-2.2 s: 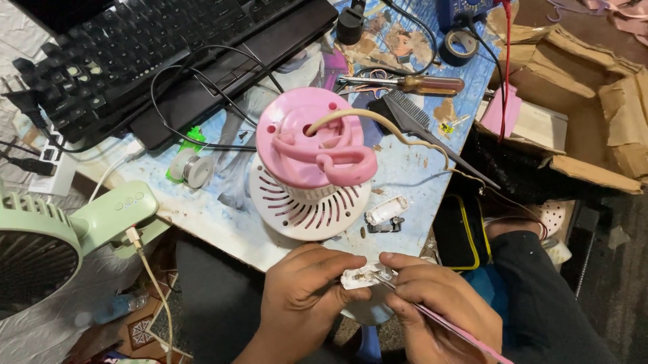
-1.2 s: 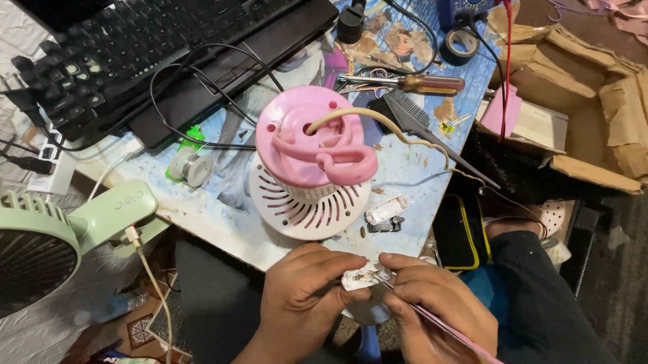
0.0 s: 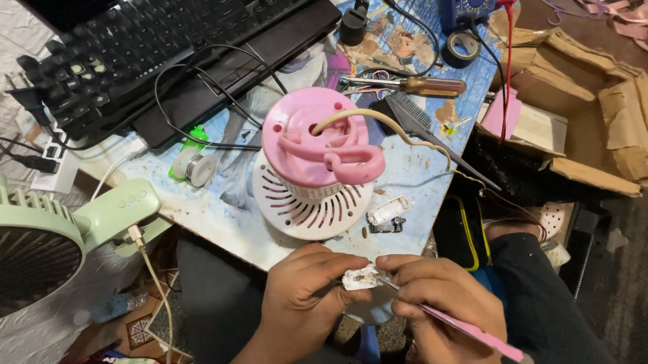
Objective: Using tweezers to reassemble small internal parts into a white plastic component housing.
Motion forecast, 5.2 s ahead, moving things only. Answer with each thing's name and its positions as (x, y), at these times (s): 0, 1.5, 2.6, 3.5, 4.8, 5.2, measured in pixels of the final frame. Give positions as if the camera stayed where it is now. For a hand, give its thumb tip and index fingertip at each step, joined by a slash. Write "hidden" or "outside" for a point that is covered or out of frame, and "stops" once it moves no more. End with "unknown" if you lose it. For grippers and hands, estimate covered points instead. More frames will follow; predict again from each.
right hand: (397, 304)/(397, 302) (392, 291)/(393, 296) (391, 287)/(394, 295) (387, 303)/(390, 309) (400, 286)/(396, 299) (402, 292)/(397, 297)

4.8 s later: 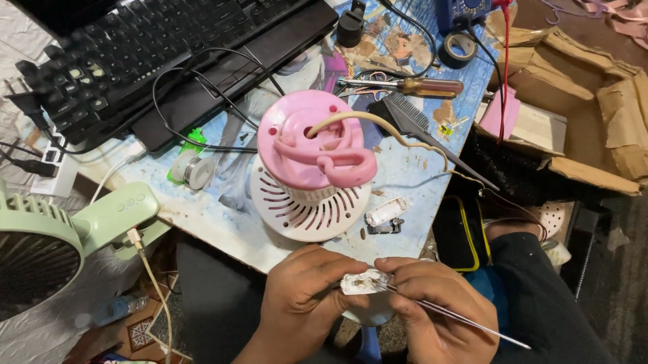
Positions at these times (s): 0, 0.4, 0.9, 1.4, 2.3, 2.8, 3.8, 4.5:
right hand: (397, 286)/(394, 300) (399, 292)/(395, 298) (393, 302)/(394, 301) (389, 305)/(392, 302) (377, 299)/(383, 303) (383, 296)/(382, 301) stops

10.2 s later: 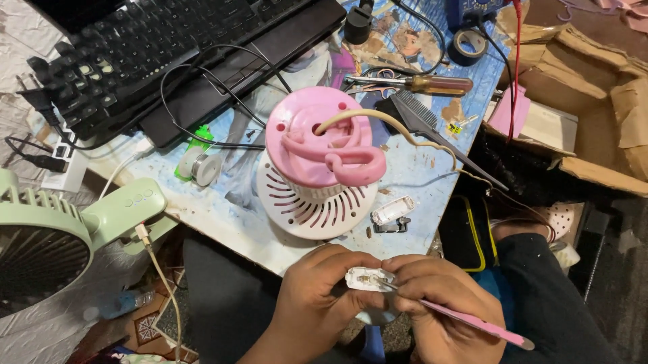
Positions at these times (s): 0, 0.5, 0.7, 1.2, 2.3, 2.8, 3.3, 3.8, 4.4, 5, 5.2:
left hand: (372, 290)/(376, 266) (374, 287)/(374, 264) (375, 286)/(374, 265) (378, 287)/(375, 263) (376, 285)/(376, 262) (383, 290)/(378, 264) (383, 289)/(380, 264) (385, 288)/(381, 261) stops

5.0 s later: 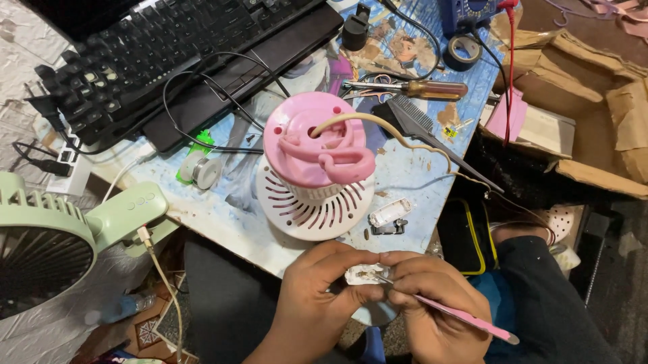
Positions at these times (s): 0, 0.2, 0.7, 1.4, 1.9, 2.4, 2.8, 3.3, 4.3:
left hand: (383, 287)/(381, 257) (384, 286)/(380, 257) (384, 288)/(381, 256) (384, 287)/(381, 255) (383, 287)/(380, 259) (378, 286)/(373, 260) (379, 284)/(373, 259) (379, 286)/(376, 260) (368, 295)/(378, 267)

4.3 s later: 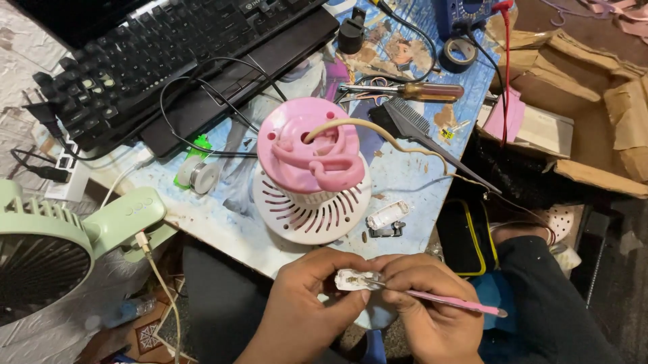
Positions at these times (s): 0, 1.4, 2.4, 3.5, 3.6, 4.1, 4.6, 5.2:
left hand: (364, 296)/(374, 267) (372, 294)/(375, 266) (379, 290)/(384, 257) (377, 287)/(378, 263) (376, 288)/(380, 262) (379, 287)/(382, 256) (373, 286)/(380, 258) (378, 288)/(379, 261)

